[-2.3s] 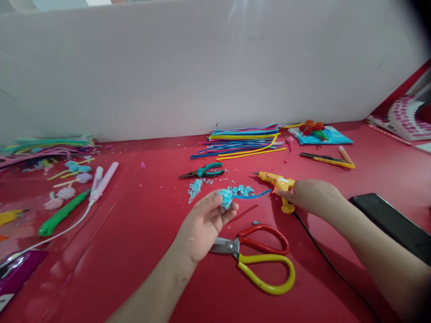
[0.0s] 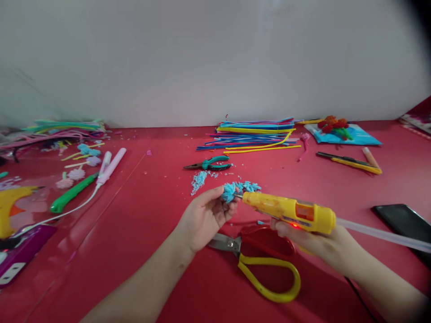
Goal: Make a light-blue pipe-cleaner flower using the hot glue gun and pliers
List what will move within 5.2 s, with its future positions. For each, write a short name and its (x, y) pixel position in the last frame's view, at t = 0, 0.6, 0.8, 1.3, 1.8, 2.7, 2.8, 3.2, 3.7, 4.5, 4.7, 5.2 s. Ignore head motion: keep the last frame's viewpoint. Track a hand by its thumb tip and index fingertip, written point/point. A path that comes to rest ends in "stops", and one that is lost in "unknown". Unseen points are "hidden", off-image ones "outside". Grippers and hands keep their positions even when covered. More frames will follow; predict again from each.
light-blue pipe-cleaner flower with blue stem: (229, 193) (229, 195) (229, 194) (229, 193) (228, 193) (228, 194) (228, 193) (216, 185) (246, 226) (250, 232) (250, 228) (234, 198)
yellow hot glue gun: (292, 212) (295, 210) (292, 211) (292, 212) (292, 211) (293, 210) (294, 212) (341, 155) (252, 190) (252, 194) (251, 192) (297, 171)
left hand: (225, 189)/(229, 194) (224, 189)/(231, 197) (224, 188)/(231, 196) (223, 189)/(230, 196) (223, 189)/(230, 196) (223, 189)/(228, 197) (222, 188)/(227, 196) (212, 180)/(216, 189) (246, 214)/(256, 231) (250, 224)/(259, 229) (249, 222)/(264, 231) (230, 193)/(237, 204)
right hand: (277, 225)/(274, 225) (276, 223)/(276, 230) (276, 226)/(275, 231) (274, 226)/(276, 233) (273, 226)/(273, 233) (276, 224)/(286, 241) (277, 226)/(285, 240) (333, 165)/(311, 162) (254, 203)/(241, 208) (279, 209)/(284, 208) (266, 212)/(261, 199) (289, 186)/(275, 190)

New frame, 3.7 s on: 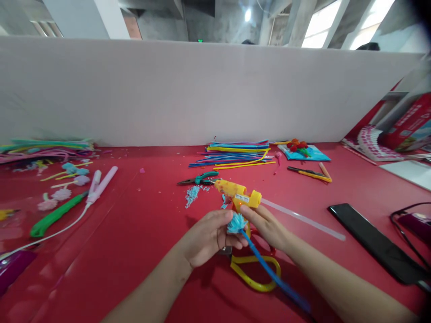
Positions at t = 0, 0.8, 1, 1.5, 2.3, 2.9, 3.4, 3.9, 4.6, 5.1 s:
light-blue pipe-cleaner flower with blue stem: (236, 223) (239, 227) (239, 225) (226, 205) (222, 203) (221, 203) (222, 202) (206, 192) (201, 190) (201, 191)
yellow hot glue gun: (239, 196) (239, 198) (239, 197) (268, 180) (270, 206) (270, 205) (268, 207) (276, 182) (264, 190) (264, 190)
left hand: (236, 214)/(243, 227) (239, 220)/(246, 226) (238, 219)/(250, 227) (222, 201)/(229, 210) (216, 200)/(222, 206) (216, 199)/(222, 205) (217, 200)/(222, 205) (202, 189)/(204, 196) (196, 187)/(200, 194) (196, 188)/(200, 193)
right hand: (241, 206)/(232, 213) (259, 210)/(263, 208) (250, 213)/(246, 204) (264, 191)/(256, 196) (261, 216)/(262, 231) (261, 216)/(268, 234) (259, 218)/(266, 233) (269, 198)/(267, 198) (242, 206)/(241, 206) (226, 210)/(223, 212)

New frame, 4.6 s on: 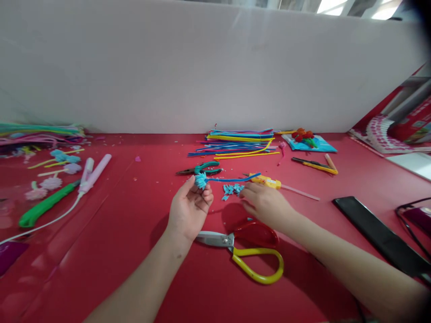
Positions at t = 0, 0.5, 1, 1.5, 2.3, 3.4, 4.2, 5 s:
light-blue pipe-cleaner flower with blue stem: (201, 181) (201, 182) (221, 189) (220, 188) (234, 194) (231, 192) (226, 204) (228, 205)
small light-blue pipe-cleaner petal: hidden hidden (235, 198) (228, 211) stops
left hand: (196, 178)/(200, 185) (195, 178)/(199, 185) (216, 187)/(217, 190) (218, 188)/(217, 191) (238, 202)/(234, 196) (236, 200)/(230, 194) (232, 205)/(236, 206) (229, 206)/(233, 200)
right hand: (244, 198)/(242, 197) (227, 201)/(224, 203) (244, 193)/(242, 194) (244, 194)/(241, 195) (248, 199)/(242, 198) (245, 191)/(241, 191) (241, 203)/(238, 202) (244, 204)/(246, 208)

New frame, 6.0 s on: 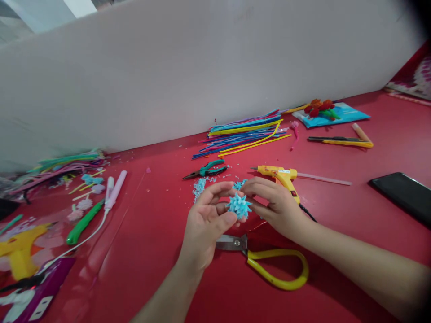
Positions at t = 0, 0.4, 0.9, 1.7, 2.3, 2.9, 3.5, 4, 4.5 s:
light-blue pipe-cleaner flower with blue stem: (239, 206) (233, 202) (237, 204) (235, 203) (234, 202) (222, 197) (218, 193) (192, 181) (190, 181)
left hand: (239, 214)/(233, 187) (233, 206)/(227, 187) (238, 211)/(231, 191) (232, 207)/(226, 192) (232, 207)/(226, 192) (217, 198)/(220, 187) (211, 194)/(211, 196) (187, 186)/(189, 186) (184, 186)/(184, 186)
right hand: (245, 199)/(240, 204) (249, 199)/(248, 204) (247, 199)/(247, 203) (246, 198)/(247, 205) (246, 199)/(246, 204) (248, 193)/(246, 197) (248, 191)/(245, 197) (306, 134)/(310, 159) unknown

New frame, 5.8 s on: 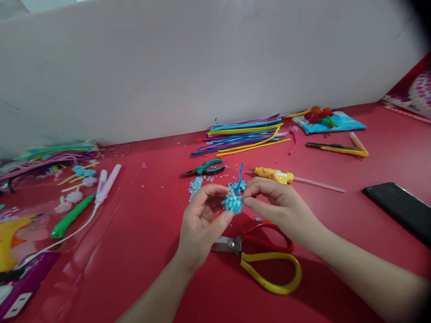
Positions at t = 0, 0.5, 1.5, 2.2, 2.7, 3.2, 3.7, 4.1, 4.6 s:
light-blue pipe-cleaner flower with blue stem: (233, 203) (232, 202) (234, 200) (233, 199) (234, 199) (235, 200) (234, 200) (216, 190) (212, 187)
left hand: (234, 211)/(229, 194) (230, 210)/(227, 193) (232, 209)/(228, 193) (233, 210)/(227, 192) (231, 207)/(225, 191) (233, 208)/(227, 193) (233, 206)/(228, 192) (210, 190)/(212, 187) (206, 187)/(205, 190)
right hand: (246, 201)/(246, 207) (246, 201)/(247, 205) (244, 209)/(244, 209) (244, 207)/(244, 209) (250, 194)/(249, 199) (248, 198)/(249, 206) (246, 198)/(247, 206) (277, 173)/(275, 173) (292, 182)/(283, 175)

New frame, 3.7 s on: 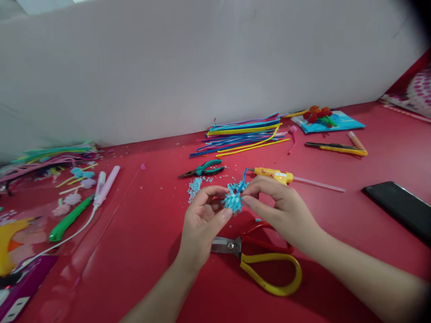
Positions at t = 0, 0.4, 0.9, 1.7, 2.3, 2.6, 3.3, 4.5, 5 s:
light-blue pipe-cleaner flower with blue stem: (233, 201) (215, 191) (211, 188) (218, 191) (216, 194) (217, 195) (218, 196) (209, 187) (210, 188)
yellow hot glue gun: (276, 176) (276, 176) (274, 178) (269, 156) (268, 207) (263, 219) hidden (272, 169) (265, 182)
left hand: (232, 208)/(227, 193) (209, 192)/(211, 188) (205, 188)/(204, 192) (210, 189)/(213, 191) (212, 188)/(213, 199) (213, 188)/(215, 199) (214, 189)/(215, 199) (203, 185)/(205, 190) (205, 186)/(206, 193)
right hand: (246, 198)/(246, 207) (276, 173)/(274, 173) (292, 182)/(283, 175) (275, 174)/(277, 170) (277, 215)/(269, 208) (267, 228)/(272, 228) unknown

